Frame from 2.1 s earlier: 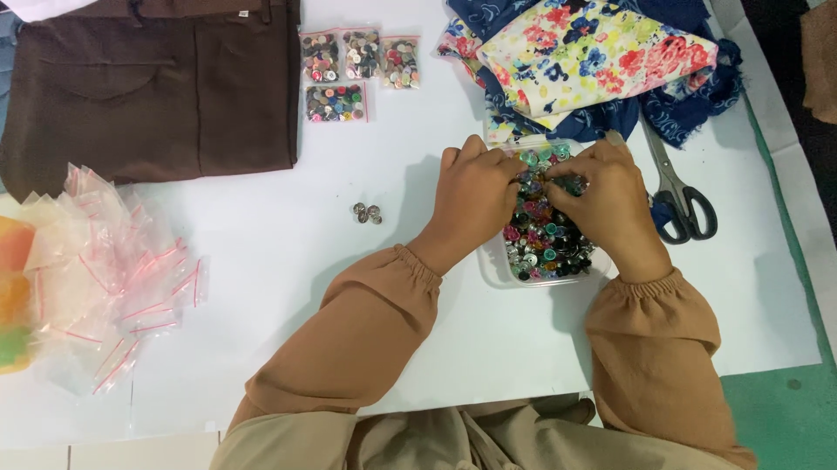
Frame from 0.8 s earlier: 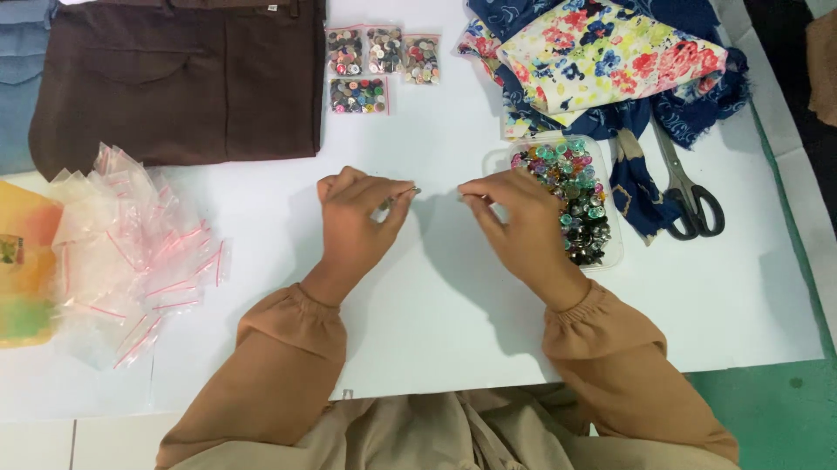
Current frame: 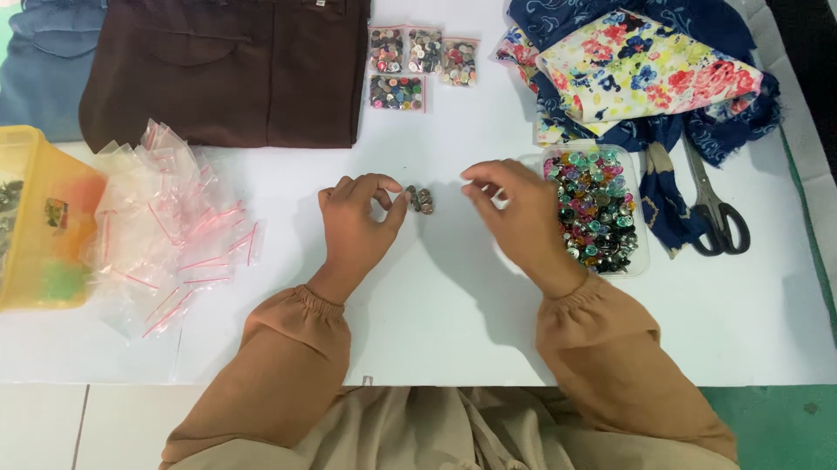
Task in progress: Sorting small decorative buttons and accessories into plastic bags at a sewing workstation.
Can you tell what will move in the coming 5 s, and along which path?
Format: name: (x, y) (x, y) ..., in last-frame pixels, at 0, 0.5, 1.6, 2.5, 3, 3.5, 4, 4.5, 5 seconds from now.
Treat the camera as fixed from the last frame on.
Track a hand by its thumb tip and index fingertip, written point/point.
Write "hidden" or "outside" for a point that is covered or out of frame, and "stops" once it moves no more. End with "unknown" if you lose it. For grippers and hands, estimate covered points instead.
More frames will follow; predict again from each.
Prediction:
silver metal button: hidden hidden hidden (585, 167) (440, 192) (412, 212) stops
silver metal button: hidden hidden hidden (594, 168) (457, 209) (429, 214) (422, 213) stops
left hand: (399, 196)/(399, 195) (528, 194)/(536, 189) (573, 178)/(577, 161) (583, 169)/(587, 165) (438, 192)/(445, 189) (405, 217)/(407, 203) (309, 225)/(306, 210) (139, 284)/(72, 245) (120, 271)/(85, 259)
right hand: (466, 187)/(464, 179) (630, 180)/(622, 172) (589, 168)/(592, 163) (599, 171)/(605, 167) (464, 213)/(466, 209) (438, 217)/(440, 214) (351, 250)/(347, 250) (180, 264)/(136, 258) (133, 263)/(115, 268)

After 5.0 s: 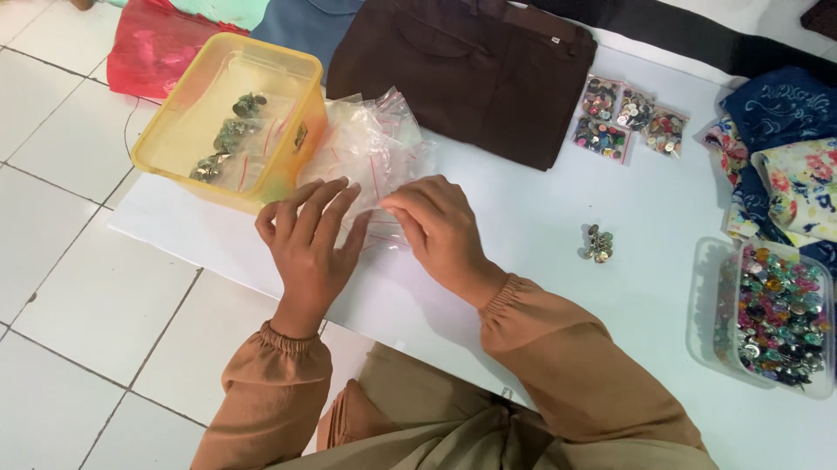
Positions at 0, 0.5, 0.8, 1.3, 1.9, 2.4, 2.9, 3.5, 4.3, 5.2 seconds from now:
small clear zip bag: (377, 217) (600, 209) (638, 141) (625, 191) (616, 199) (612, 211) (620, 217) (595, 202) (593, 201) (590, 195)
left hand: (362, 207)/(356, 186) (570, 210)/(570, 207) (620, 146)/(611, 142) (609, 189)/(601, 195) (602, 195)/(602, 207) (615, 236)/(633, 184) (606, 230)/(629, 195) (608, 227)/(616, 186) (607, 228)/(612, 183) (612, 219)/(609, 174)
right hand: (393, 205)/(381, 204) (637, 195)/(634, 188) (635, 198)/(648, 166) (636, 199)/(646, 193) (620, 204)/(621, 206) (618, 216)/(610, 206) (599, 220)/(611, 204) (627, 220)/(618, 211) (601, 231)/(604, 222) (616, 232)/(609, 230)

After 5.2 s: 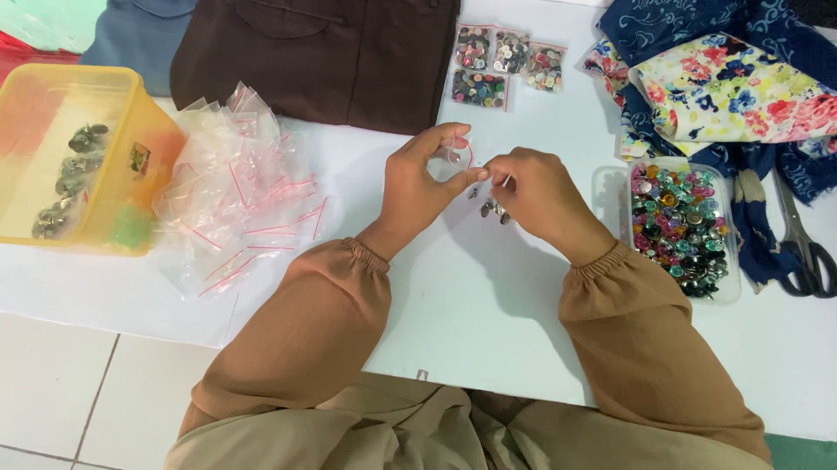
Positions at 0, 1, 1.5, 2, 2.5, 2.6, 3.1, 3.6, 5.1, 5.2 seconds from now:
small clear zip bag: (455, 154) (454, 158) (459, 161) (457, 160) (461, 162) (461, 163) (458, 163) (449, 158) (469, 181) (467, 184)
left hand: (484, 174)/(465, 128) (480, 172)/(467, 131) (484, 178)/(473, 135) (483, 177)/(472, 135) (484, 180)/(474, 139) (484, 181)/(477, 142) (484, 178)/(474, 137) (479, 170)/(464, 128) (484, 159)/(487, 152) (479, 156)/(485, 154)
right hand: (500, 185)/(492, 185) (507, 148)/(498, 145) (503, 155)/(497, 145) (499, 204)/(491, 205) (500, 170)/(500, 163) (497, 160)/(494, 149) (502, 149)/(496, 140) (483, 225)/(472, 207) (485, 170)/(484, 168) (482, 168)/(480, 164)

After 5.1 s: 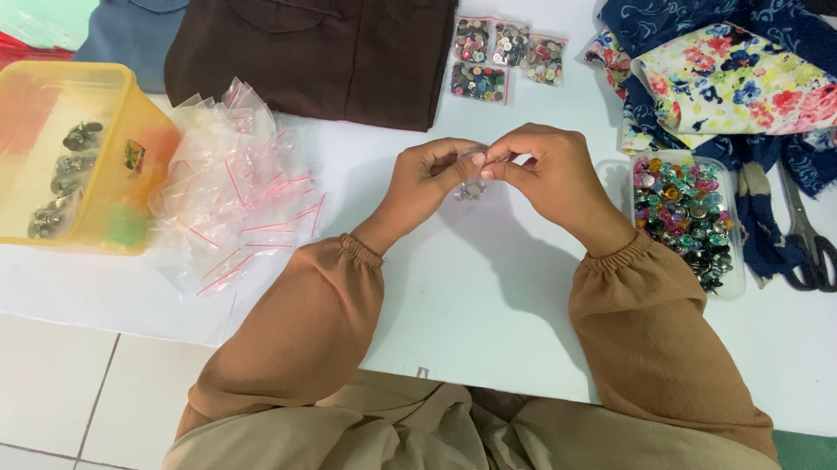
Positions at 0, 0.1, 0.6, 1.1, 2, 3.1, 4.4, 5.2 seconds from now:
small clear zip bag: (471, 178) (468, 181) (389, 230) (61, 305) outside (43, 238) hidden hidden
left hand: (486, 155)/(488, 148) (481, 152)/(486, 150) (408, 201)/(412, 196) (165, 281)/(132, 268) (5, 214)/outside (598, 261)/(604, 253) (661, 215)/(689, 199) (674, 229)/(691, 212)
right hand: (487, 166)/(486, 165) (484, 164)/(481, 160) (431, 190)/(427, 169) (158, 246)/(135, 209) (94, 202)/(75, 203) (673, 232)/(654, 202) (710, 215)/(714, 191) (702, 221)/(692, 208)

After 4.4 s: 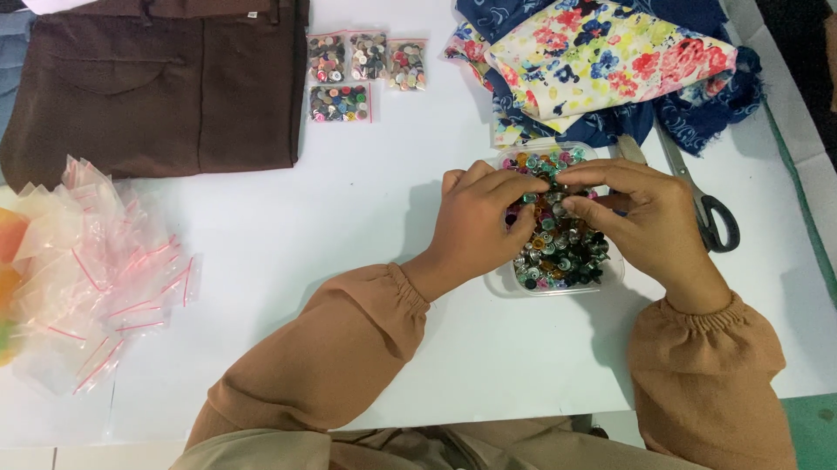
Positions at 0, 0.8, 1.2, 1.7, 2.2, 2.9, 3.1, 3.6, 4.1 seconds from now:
round black button: hidden hidden hidden hidden hidden (537, 196) (493, 207) (389, 224) hidden
round black button: hidden hidden hidden hidden hidden (556, 209) (558, 187) (400, 234) hidden
left hand: (526, 206)/(546, 186) (539, 220)/(551, 200) (541, 219)/(558, 209) (539, 216)/(552, 197) (553, 216)/(554, 190) (525, 203)/(527, 199) (481, 211)/(487, 205) (380, 228)/(385, 223) (387, 227)/(395, 214)
right hand: (564, 202)/(561, 176) (567, 205)/(554, 194) (567, 218)/(560, 209) (575, 209)/(564, 195) (568, 196)/(569, 191) (564, 203)/(567, 194) (561, 190)/(563, 181) (409, 232)/(408, 235) (464, 195)/(461, 188)

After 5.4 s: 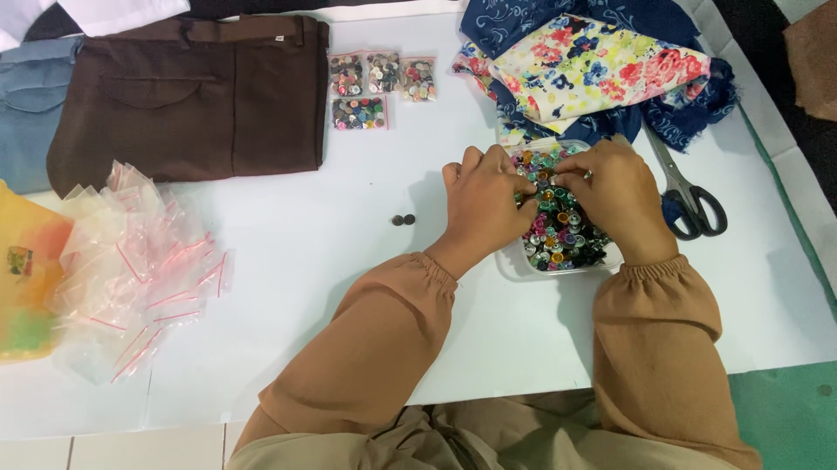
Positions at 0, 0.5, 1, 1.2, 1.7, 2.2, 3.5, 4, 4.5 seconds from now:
round black button: hidden hidden (508, 170) (431, 180) (388, 230) hidden (391, 229) stops
round black button: hidden hidden hidden (465, 191) (410, 227) hidden (408, 227) stops
left hand: (530, 203)/(528, 197) (531, 203)/(531, 200) (504, 173)/(505, 169) (428, 177)/(430, 172) (384, 229)/(383, 212) (416, 234)/(422, 222) (534, 221)/(542, 220) (543, 219)/(546, 221) (541, 217)/(547, 214)
right hand: (565, 176)/(558, 169) (554, 179)/(551, 169) (545, 153)/(548, 154) (470, 191)/(463, 193) (418, 225)/(409, 212) (519, 196)/(513, 183) (557, 257)/(560, 235) (569, 221)/(568, 215) (571, 213)/(570, 204)

